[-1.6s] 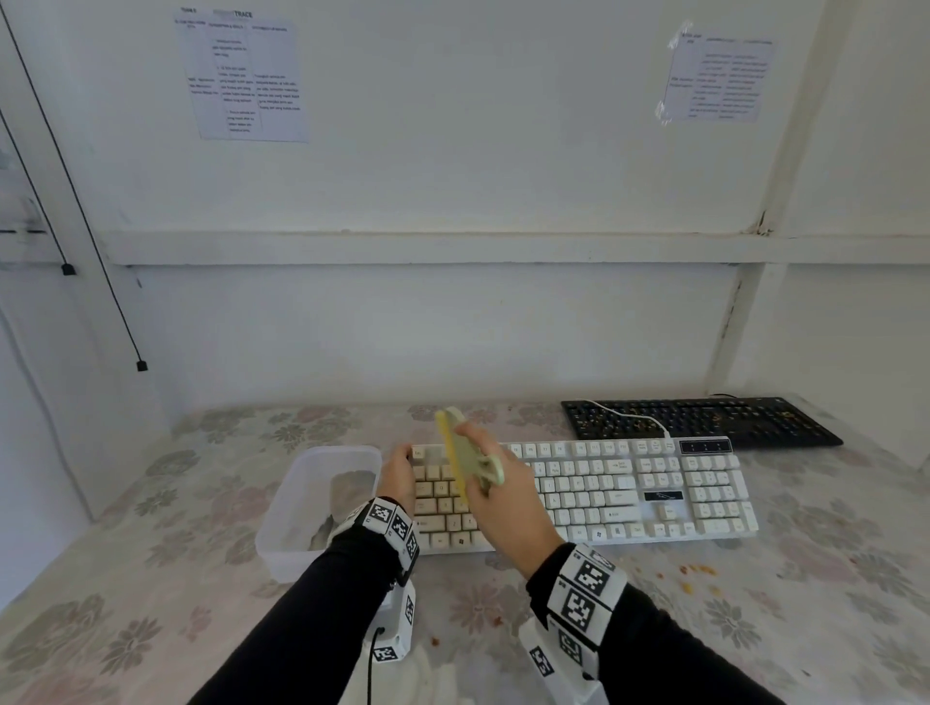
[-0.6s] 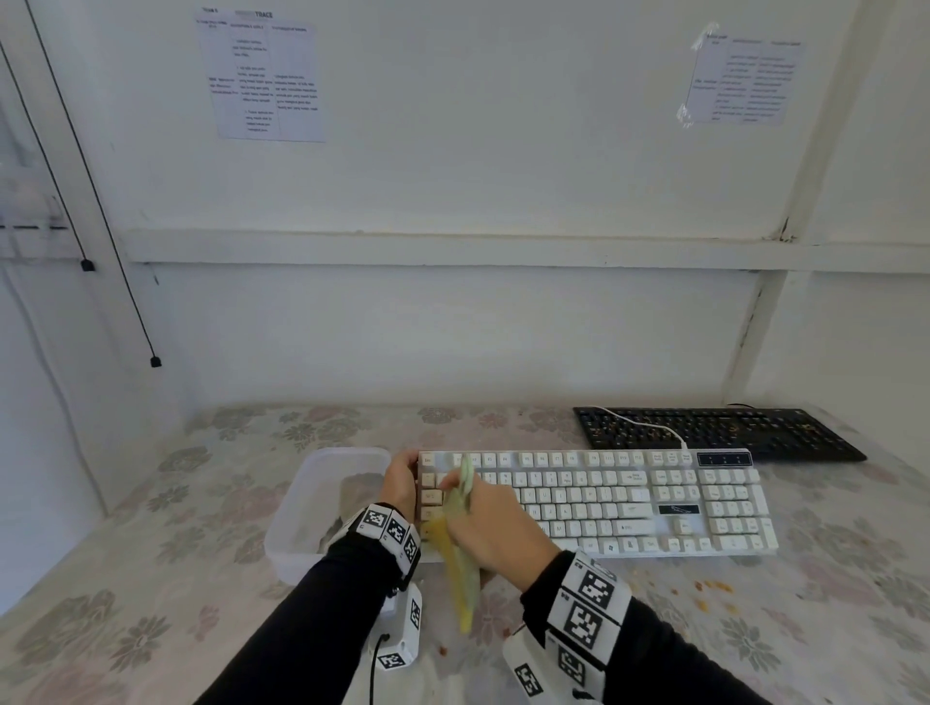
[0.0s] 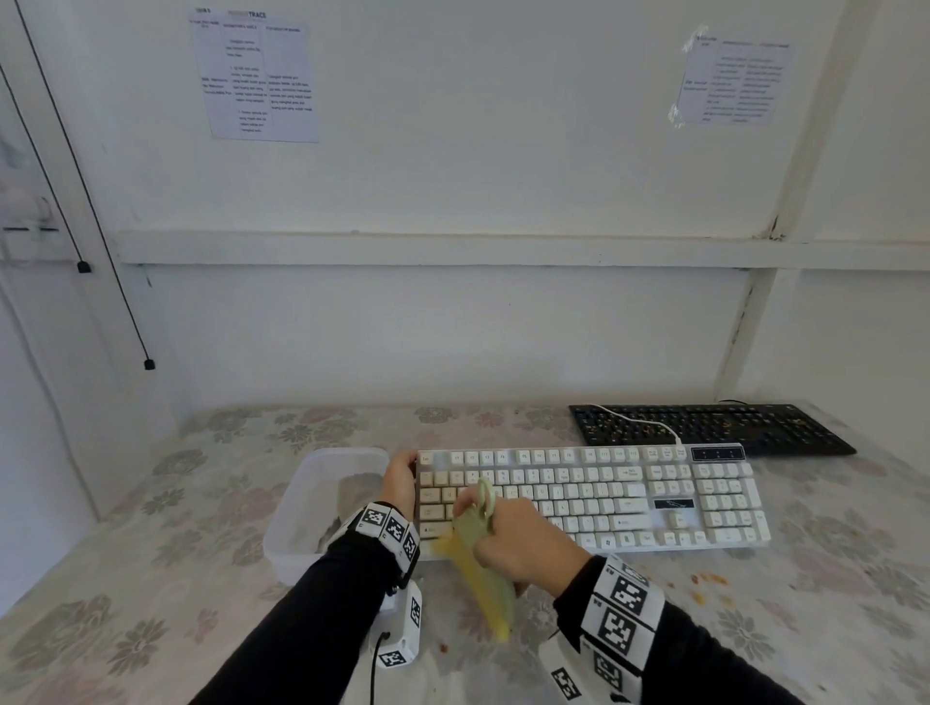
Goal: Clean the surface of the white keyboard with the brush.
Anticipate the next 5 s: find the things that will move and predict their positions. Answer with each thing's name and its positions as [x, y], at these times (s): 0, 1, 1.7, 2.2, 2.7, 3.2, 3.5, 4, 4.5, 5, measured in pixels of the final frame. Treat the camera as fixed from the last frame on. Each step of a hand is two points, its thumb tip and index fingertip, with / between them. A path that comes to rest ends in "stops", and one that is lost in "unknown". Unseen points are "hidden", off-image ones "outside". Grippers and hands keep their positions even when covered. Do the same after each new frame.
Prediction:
white keyboard: [589, 499] [594, 500] [601, 497] [605, 498] stops
green brush with yellow bristles: [480, 564] [531, 489] [612, 522] [624, 510] [633, 479] [648, 451] [674, 537] [703, 542] [753, 547] [766, 527]
right hand: [475, 517]/[450, 508] [540, 499]/[517, 467] [625, 509]/[591, 477] [639, 506]/[600, 464] [641, 487]/[619, 422] [652, 468]/[649, 405] [683, 509]/[657, 467] [711, 519]/[682, 477] [760, 520]/[729, 477] [773, 500]/[747, 461]

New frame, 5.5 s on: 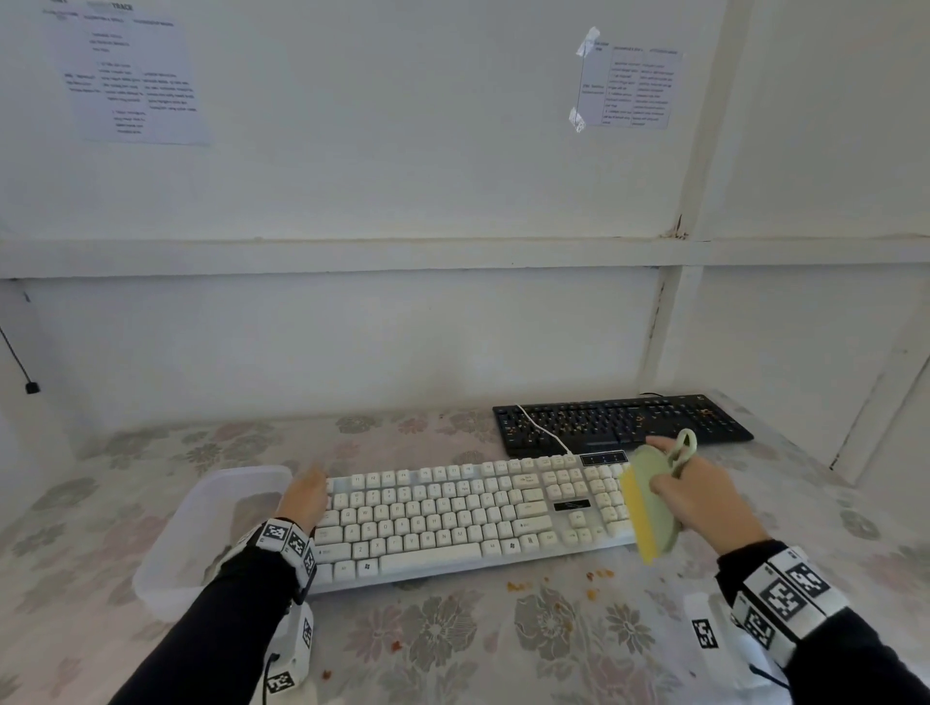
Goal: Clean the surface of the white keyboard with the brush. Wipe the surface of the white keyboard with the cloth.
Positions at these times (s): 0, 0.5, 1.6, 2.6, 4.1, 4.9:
white keyboard: [480, 519] [481, 514] [480, 514] [504, 513] stops
green brush with yellow bristles: [650, 500] [654, 522] [579, 525] [185, 523] [214, 539] [214, 539]
grey cloth: [250, 520] [250, 520] [250, 520] [250, 520] [236, 556] [317, 477]
clear plastic tub: [212, 539] [212, 539] [212, 539] [199, 562] [208, 556] [216, 550]
left hand: [316, 467]/[337, 493] [333, 472]/[327, 483] [359, 564]/[327, 492] [148, 599]/[193, 504] [152, 613]/[192, 538] [155, 614]/[168, 582]
right hand: [659, 482]/[642, 441] [654, 487]/[632, 459] [576, 476]/[570, 470] [162, 468]/[176, 463] [213, 510]/[255, 462] [324, 468]/[331, 446]

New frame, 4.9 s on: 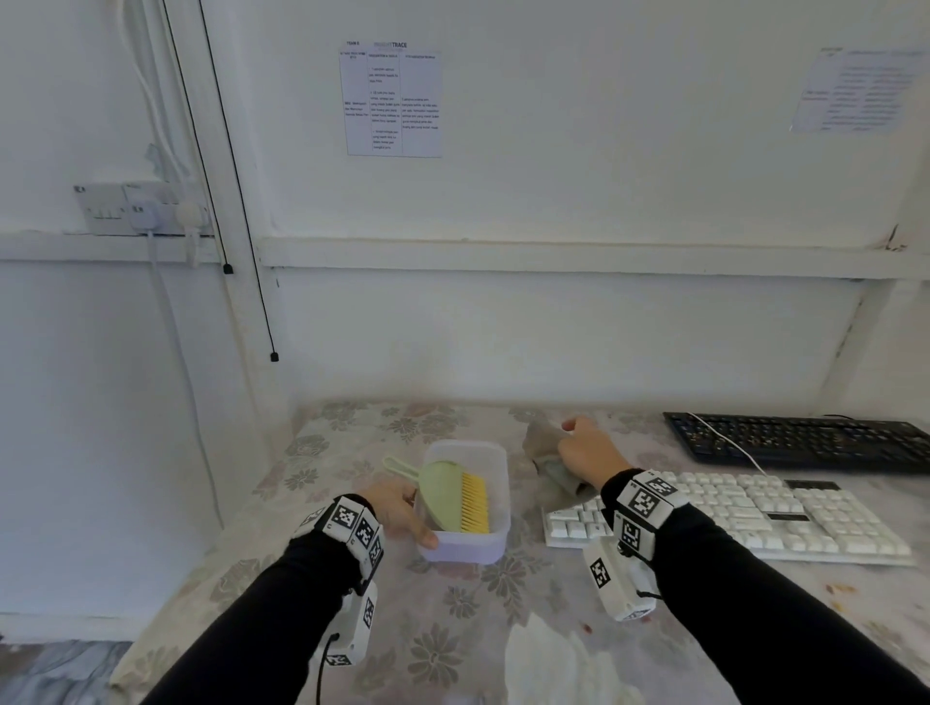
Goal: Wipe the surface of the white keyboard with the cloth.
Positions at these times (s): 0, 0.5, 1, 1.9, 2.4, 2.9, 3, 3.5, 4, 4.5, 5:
white keyboard: [724, 517] [724, 517] [724, 517] [724, 517] [705, 519] [697, 515] [704, 512] stops
grey cloth: [549, 454] [610, 454] [662, 477] [672, 471] [647, 483] [633, 446] [604, 440] [621, 460] [594, 441] [632, 458] [741, 453]
left hand: [439, 549]/[433, 526] [529, 446]/[529, 459] [657, 469]/[654, 458] [659, 458]/[662, 459] [564, 454]/[545, 452] [526, 447]/[541, 470] [541, 442]/[553, 454] stops
right hand: [567, 445]/[562, 427] [631, 429]/[619, 415] [670, 455]/[674, 456] [667, 464]/[676, 425] [671, 487]/[657, 469] [647, 440]/[633, 430] [615, 437]/[601, 424] [641, 456]/[619, 442] [609, 438]/[589, 420] [644, 453]/[624, 444] [762, 457]/[744, 446]

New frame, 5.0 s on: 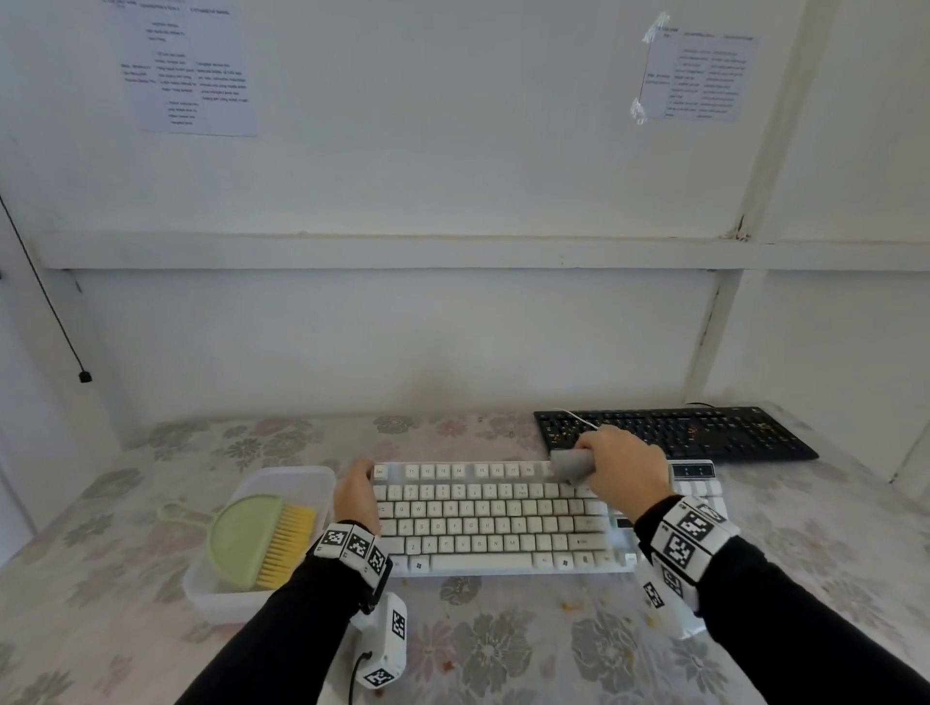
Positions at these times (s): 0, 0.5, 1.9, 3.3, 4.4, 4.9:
grey cloth: [571, 464] [383, 482] [600, 447] [416, 517] [407, 572] [410, 567]
left hand: [368, 466]/[376, 482] [374, 475]/[379, 468] [367, 462]/[379, 480] [369, 465]/[382, 472] [381, 458]/[394, 467] [384, 458]/[394, 470]
right hand: [587, 468]/[572, 457] [403, 465]/[384, 463] [619, 455]/[595, 432] [438, 515]/[414, 494] [425, 550]/[396, 547] [434, 561]/[399, 542]

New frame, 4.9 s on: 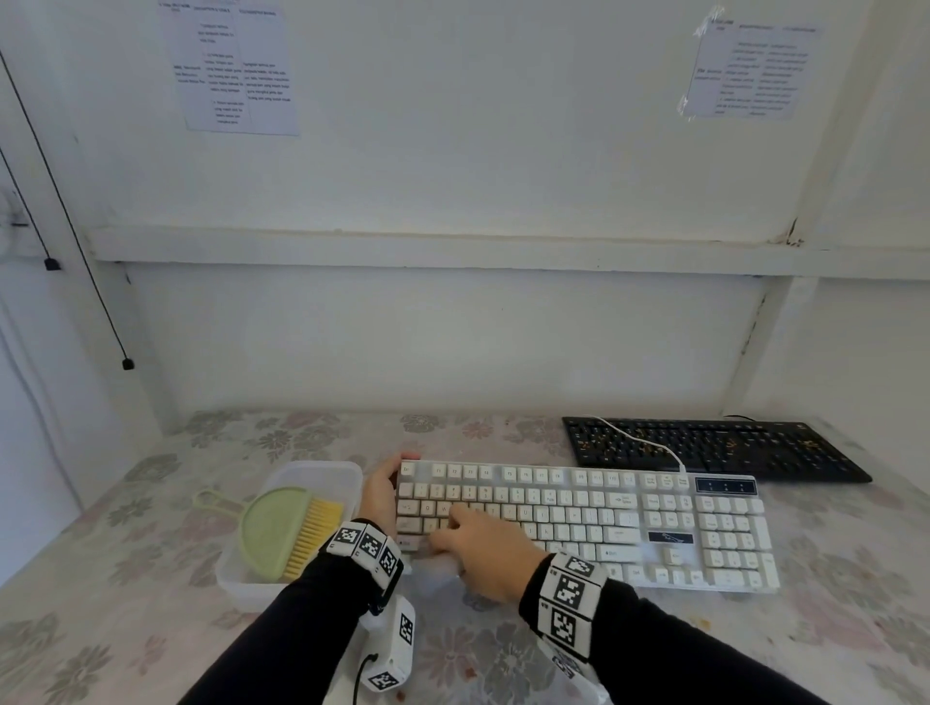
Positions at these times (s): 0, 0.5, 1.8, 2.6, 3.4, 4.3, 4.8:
grey cloth: [434, 570] [479, 488] [509, 532] [539, 591] [569, 518] [567, 519] [418, 513]
right hand: [458, 565]/[423, 544] [493, 496]/[479, 473] [528, 531]/[505, 511] [556, 569]/[529, 562] [586, 508]/[571, 499] [580, 521]/[556, 499] [444, 502]/[431, 486]

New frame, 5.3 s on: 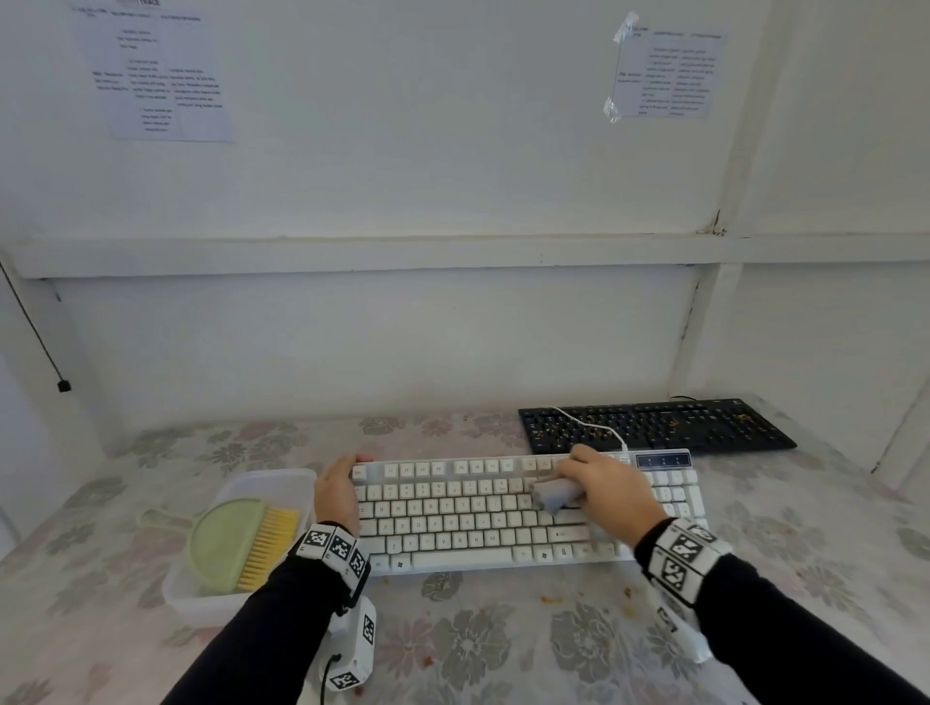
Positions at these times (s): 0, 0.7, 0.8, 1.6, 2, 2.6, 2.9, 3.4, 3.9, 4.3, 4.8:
grey cloth: [555, 493] [570, 445] [487, 465] [485, 520] [625, 507] [614, 464] [402, 512] [439, 539] [594, 526] [678, 511] [527, 529]
right hand: [562, 487]/[549, 475] [572, 455]/[565, 437] [489, 469]/[482, 451] [489, 507]/[480, 501] [631, 498]/[620, 500] [620, 471]/[612, 456] [419, 505]/[402, 492] [452, 523]/[437, 515] [600, 520]/[582, 510] [690, 506]/[672, 503] [535, 526]/[517, 507]

